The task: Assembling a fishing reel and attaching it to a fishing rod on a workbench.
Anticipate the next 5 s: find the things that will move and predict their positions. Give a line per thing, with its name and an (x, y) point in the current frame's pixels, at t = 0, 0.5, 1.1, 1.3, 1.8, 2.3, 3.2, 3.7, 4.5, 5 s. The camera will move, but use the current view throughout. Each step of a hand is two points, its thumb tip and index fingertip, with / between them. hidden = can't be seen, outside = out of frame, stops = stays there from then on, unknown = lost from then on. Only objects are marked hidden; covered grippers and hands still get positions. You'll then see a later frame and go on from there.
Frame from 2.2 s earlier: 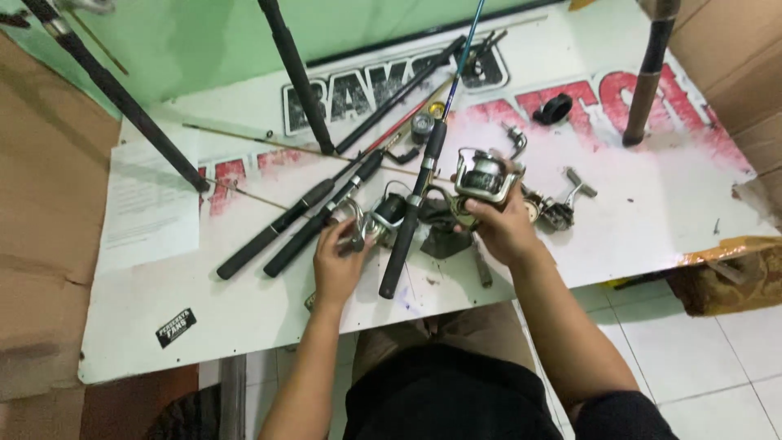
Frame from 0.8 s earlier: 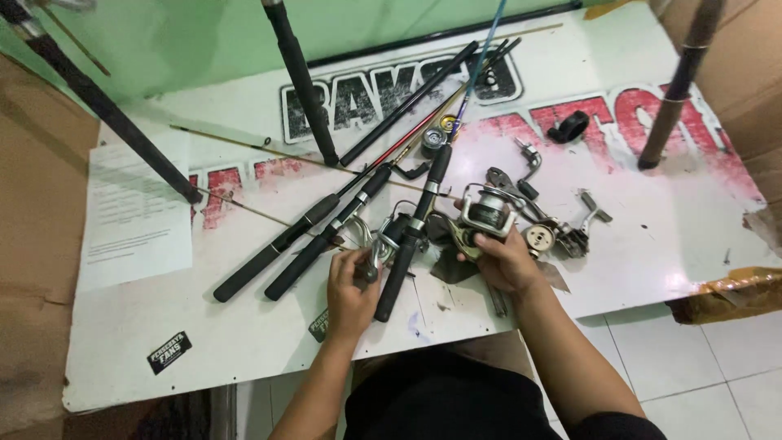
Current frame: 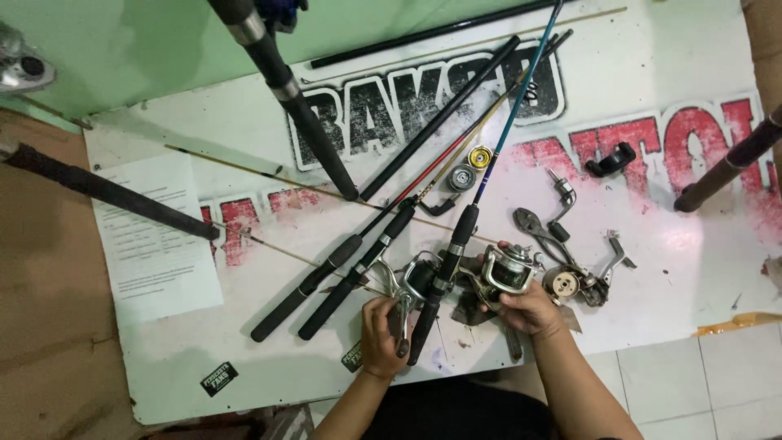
blue fishing rod with silver spinning reel: (461, 235) (464, 246) (465, 256) (464, 260) (497, 313) (477, 330) (441, 323) (432, 316) (415, 318) (419, 329)
left hand: (409, 318)/(396, 297) (406, 327)/(391, 319) (398, 327)/(389, 321) (392, 326)/(386, 325) (369, 372)/(363, 356) (450, 383)/(440, 337) (453, 354)/(457, 347) (464, 340)/(463, 324) (451, 327)/(446, 331) (449, 319)/(439, 311)
right hand: (501, 302)/(498, 243) (502, 315)/(500, 267) (499, 318)/(500, 286) (500, 317)/(503, 290) (528, 375)/(527, 337) (520, 414)/(524, 375) (515, 372)/(548, 311) (510, 349)/(538, 298) (497, 352)/(521, 296) (503, 378)/(541, 323)

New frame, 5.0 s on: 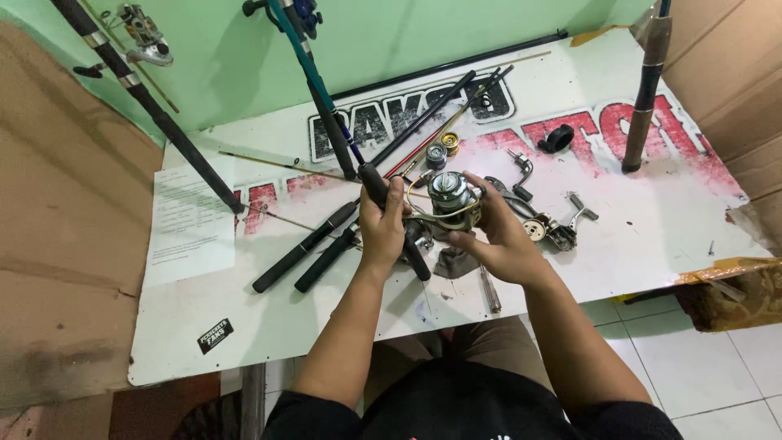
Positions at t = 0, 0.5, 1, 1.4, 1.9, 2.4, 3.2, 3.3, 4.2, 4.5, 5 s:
right hand: (447, 241)/(463, 172) (466, 213)/(470, 180) (457, 235)/(466, 246) (450, 209)/(469, 176) (464, 217)/(473, 219) (451, 201)/(467, 176) (444, 207)/(472, 169) (448, 200)/(468, 172) (468, 199)/(475, 176) (470, 200)/(478, 175) (457, 208)/(489, 169)

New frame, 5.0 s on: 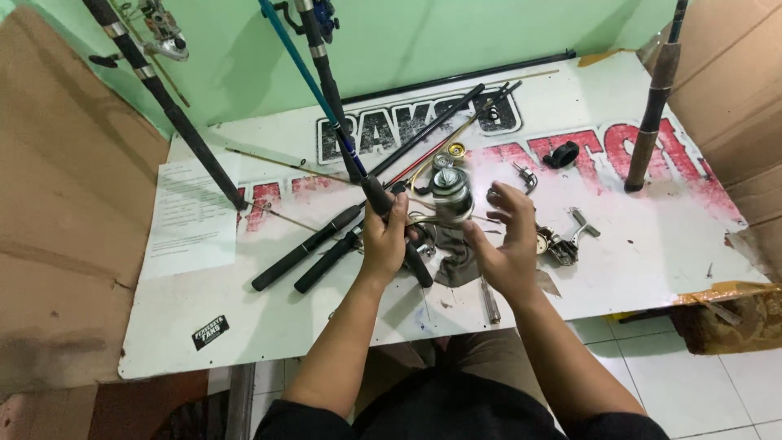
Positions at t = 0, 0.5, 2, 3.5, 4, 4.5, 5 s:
blue fishing rod with silver spinning reel: (379, 199) (377, 201) (374, 203) (446, 203) (472, 197) (477, 189) (460, 184)
tan fishing rod with black grip and reel: (349, 240) (349, 240) (349, 240) (381, 208) (419, 198) (441, 179) (436, 185)
left hand: (398, 197)/(399, 203) (398, 198)/(399, 206) (395, 199)/(397, 212) (350, 255)/(342, 237) (388, 260)/(380, 246) (406, 225)/(404, 210) (407, 205)/(402, 191)
right hand: (458, 218)/(491, 182) (462, 211)/(475, 188) (453, 221)/(478, 200) (489, 223)/(523, 203) (519, 222)/(574, 199) (543, 218)/(594, 197) (500, 217)/(547, 198)

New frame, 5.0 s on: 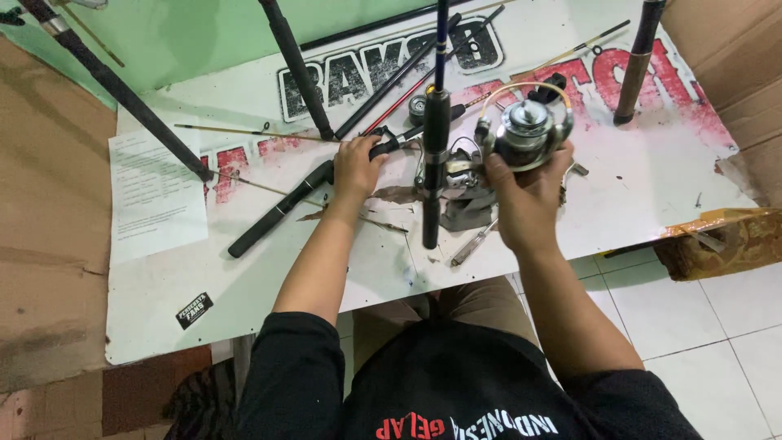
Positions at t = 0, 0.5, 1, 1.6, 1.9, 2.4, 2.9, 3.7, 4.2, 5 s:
blue fishing rod with silver spinning reel: (436, 125) (365, 151) (331, 161) (307, 156) (311, 153) (308, 162) (301, 154) (302, 159) (306, 155) (323, 157)
tan fishing rod with black grip and reel: (415, 130) (437, 112) stops
left hand: (387, 155)/(380, 140) (348, 157)/(372, 136) (355, 160)/(355, 168) (326, 156)/(329, 169) (330, 155)/(338, 168) (330, 160)/(339, 170) (322, 156)/(328, 163) (325, 160)/(332, 170) (326, 158)/(334, 169) (345, 163)/(350, 166)
right hand: (482, 159)/(532, 131) (414, 171)/(450, 146) (419, 169)/(426, 139) (405, 179)/(429, 138) (395, 180)/(409, 138) (385, 193)/(408, 124) (385, 194)/(389, 188) (386, 172)/(397, 137) (383, 183)/(405, 137) (359, 211)/(361, 204)

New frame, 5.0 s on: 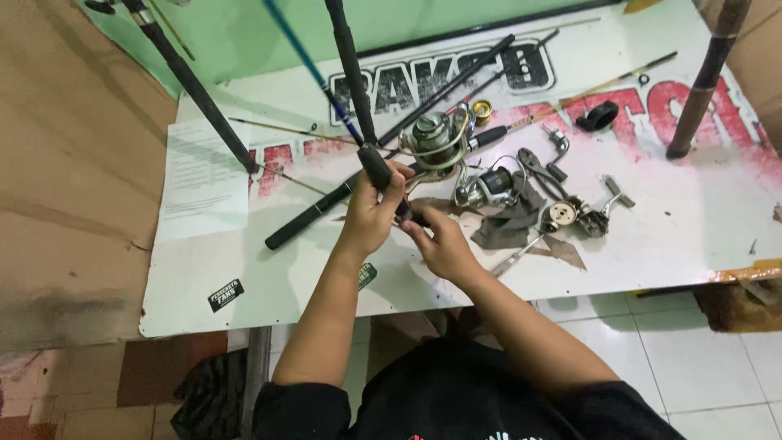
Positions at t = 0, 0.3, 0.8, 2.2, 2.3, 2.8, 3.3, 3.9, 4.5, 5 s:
left hand: (400, 178)/(402, 181) (393, 157)/(397, 176) (384, 159)/(389, 181) (393, 154)/(398, 174) (390, 154)/(396, 175) (404, 163)/(405, 189) (400, 164)/(405, 185) (399, 172)/(404, 193) stops
right hand: (402, 226)/(404, 219) (389, 237)/(392, 228) (398, 234)/(394, 222) (400, 229)/(397, 223) (399, 227)/(396, 221) (404, 239)/(402, 235) (395, 240)/(404, 231) (399, 244)/(401, 229) (397, 238)/(406, 221) (393, 242)/(407, 224)

